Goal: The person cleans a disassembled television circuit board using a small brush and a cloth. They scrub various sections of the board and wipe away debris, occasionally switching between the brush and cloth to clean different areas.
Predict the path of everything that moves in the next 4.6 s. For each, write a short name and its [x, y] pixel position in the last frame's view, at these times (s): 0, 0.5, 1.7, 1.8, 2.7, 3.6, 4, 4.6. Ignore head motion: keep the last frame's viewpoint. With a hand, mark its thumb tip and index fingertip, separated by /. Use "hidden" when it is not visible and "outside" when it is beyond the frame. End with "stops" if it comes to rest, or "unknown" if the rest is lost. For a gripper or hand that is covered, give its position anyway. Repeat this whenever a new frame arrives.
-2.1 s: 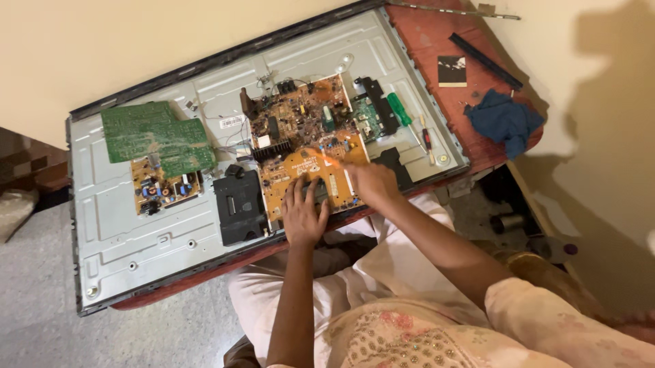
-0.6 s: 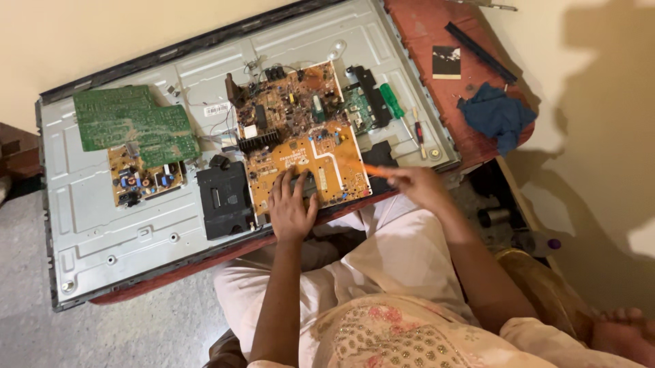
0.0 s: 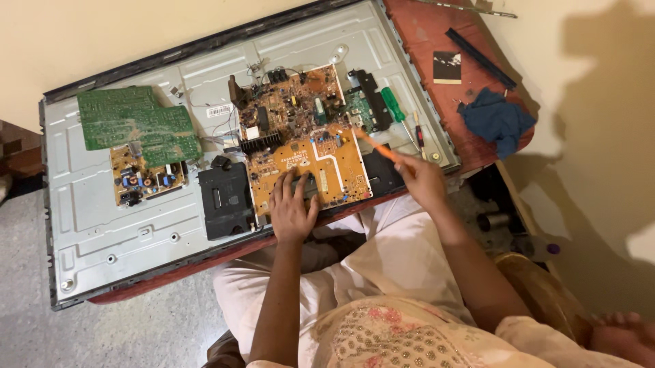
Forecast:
orange toothbrush: [383, 150] [357, 143] [361, 136] [362, 137] [364, 138] [364, 135] [334, 146] [333, 155]
large orange circuit board: [302, 142] [302, 142] [302, 142] [302, 142] [310, 161] [313, 165] [322, 160] [322, 160]
left hand: [315, 196]/[304, 172] [314, 197]/[304, 173] [317, 195]/[306, 173] [324, 200]/[311, 177] [339, 214]/[327, 191] [335, 224]/[336, 207] [336, 202]/[329, 181] [340, 206]/[328, 180]
right hand: [395, 166]/[392, 150] [377, 157]/[369, 143] [378, 153]/[370, 136] [379, 154]/[370, 137] [380, 156]/[376, 142] [376, 153]/[373, 136] [351, 168]/[343, 152] [345, 169]/[342, 159]

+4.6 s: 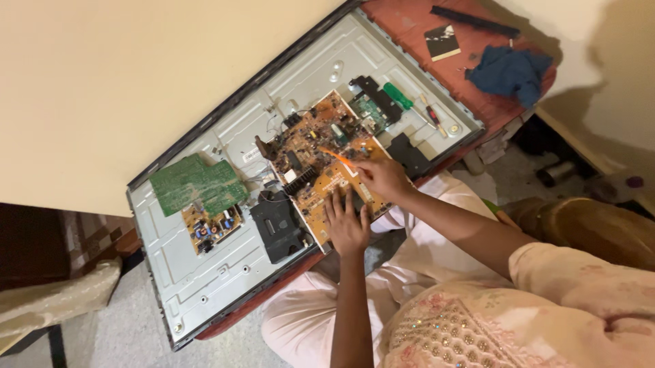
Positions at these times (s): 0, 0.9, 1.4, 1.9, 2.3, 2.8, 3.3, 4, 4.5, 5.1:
orange toothbrush: [345, 160] [338, 162] [333, 168] [332, 167] [334, 167] [334, 165] [337, 172] [339, 178] [357, 180] [352, 159]
right hand: [360, 169]/[354, 162] [358, 173]/[350, 164] [354, 177]/[346, 166] [355, 179]/[344, 169] [354, 178]/[345, 167] [350, 174]/[344, 168] [352, 184]/[351, 180] [355, 191]/[348, 181] [372, 190]/[364, 181] [371, 170]/[361, 161]

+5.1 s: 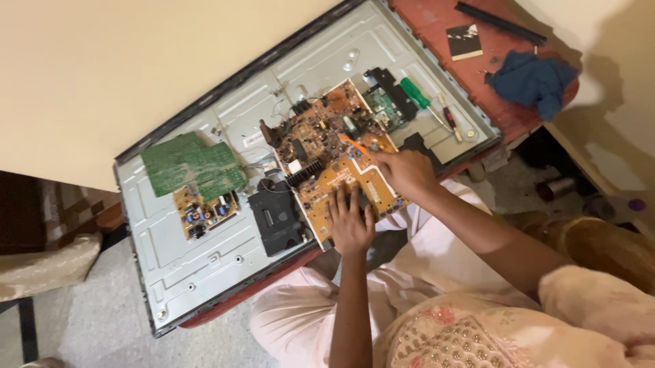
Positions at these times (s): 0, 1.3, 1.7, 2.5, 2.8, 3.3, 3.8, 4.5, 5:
orange toothbrush: [363, 151] [362, 155] [362, 155] [372, 155] [358, 146] [356, 142] [371, 150] [324, 163] [316, 163]
left hand: [368, 205]/[355, 182] [370, 209]/[357, 184] [370, 207]/[356, 183] [369, 205]/[355, 179] [368, 205]/[353, 179] [368, 204]/[354, 178] [369, 202]/[354, 176] [352, 190]/[333, 178] [324, 186]/[307, 172]
right hand: [381, 165]/[372, 155] [375, 168]/[368, 161] [378, 170]/[370, 161] [387, 168]/[381, 158] [373, 157]/[365, 145] [371, 154]/[365, 142] [395, 166]/[381, 148] [346, 176]/[338, 167] [346, 185]/[338, 177]

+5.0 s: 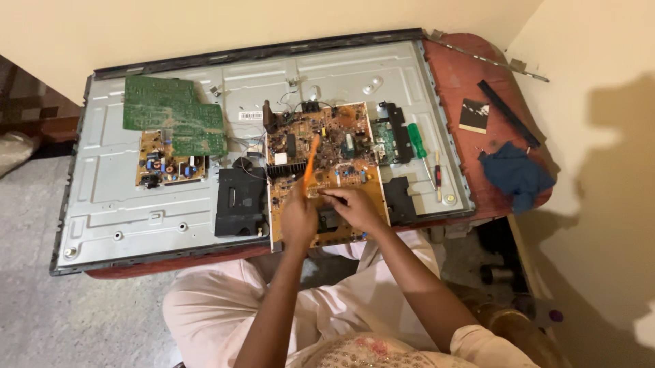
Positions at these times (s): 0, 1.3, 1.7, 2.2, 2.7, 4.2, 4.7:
orange toothbrush: [309, 169] [270, 167] [279, 152] [271, 156] [265, 167] [276, 185] [286, 192]
left hand: [307, 192]/[297, 173] [251, 190]/[263, 173] [261, 170]/[276, 153] [253, 171]/[266, 159] [250, 176]/[260, 166] [278, 224]/[273, 193] [281, 222]/[282, 201]

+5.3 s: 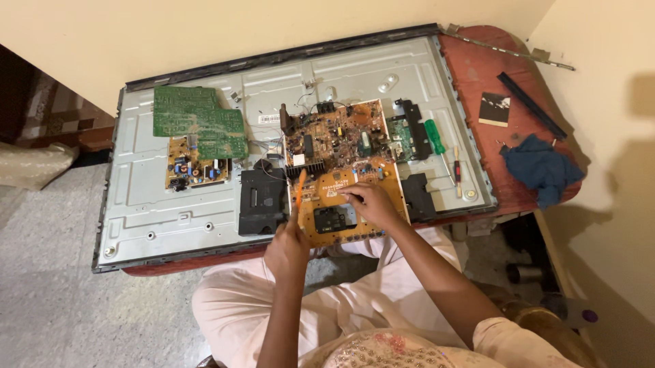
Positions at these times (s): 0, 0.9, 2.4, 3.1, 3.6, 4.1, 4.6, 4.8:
orange toothbrush: [299, 196] [285, 203] [299, 208] [308, 227] [343, 224] [340, 208] [363, 173] [362, 170]
left hand: [297, 227]/[293, 207] [290, 239]/[281, 212] [308, 237]/[299, 212] [315, 263]/[306, 233] [342, 260]/[339, 230] [343, 226]/[338, 212] [354, 214]/[344, 187] [351, 220]/[344, 193]
right hand: [345, 197]/[339, 191] [344, 197]/[338, 193] [344, 200]/[339, 194] [345, 201]/[339, 195] [346, 199]/[340, 193] [343, 209]/[339, 201] [370, 198]/[365, 169] [371, 186]/[365, 163]

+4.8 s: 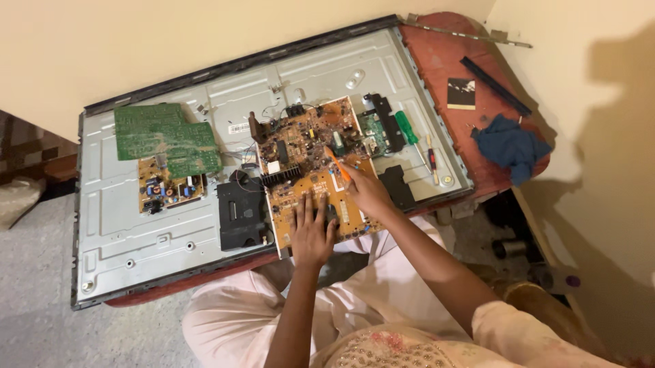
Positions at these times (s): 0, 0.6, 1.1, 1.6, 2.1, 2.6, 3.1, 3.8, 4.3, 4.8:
orange toothbrush: [340, 168] [347, 183] [348, 187] [352, 183] [366, 191] [372, 181] [371, 170] [378, 157] [379, 171] [364, 153]
right hand: [351, 182]/[342, 160] [356, 198]/[347, 180] [352, 204]/[343, 183] [359, 195]/[347, 177] [372, 205]/[365, 187] [378, 195]/[374, 182] [377, 177]/[377, 172] [389, 172]/[383, 157] [392, 187]/[386, 170] [377, 168]/[370, 154]

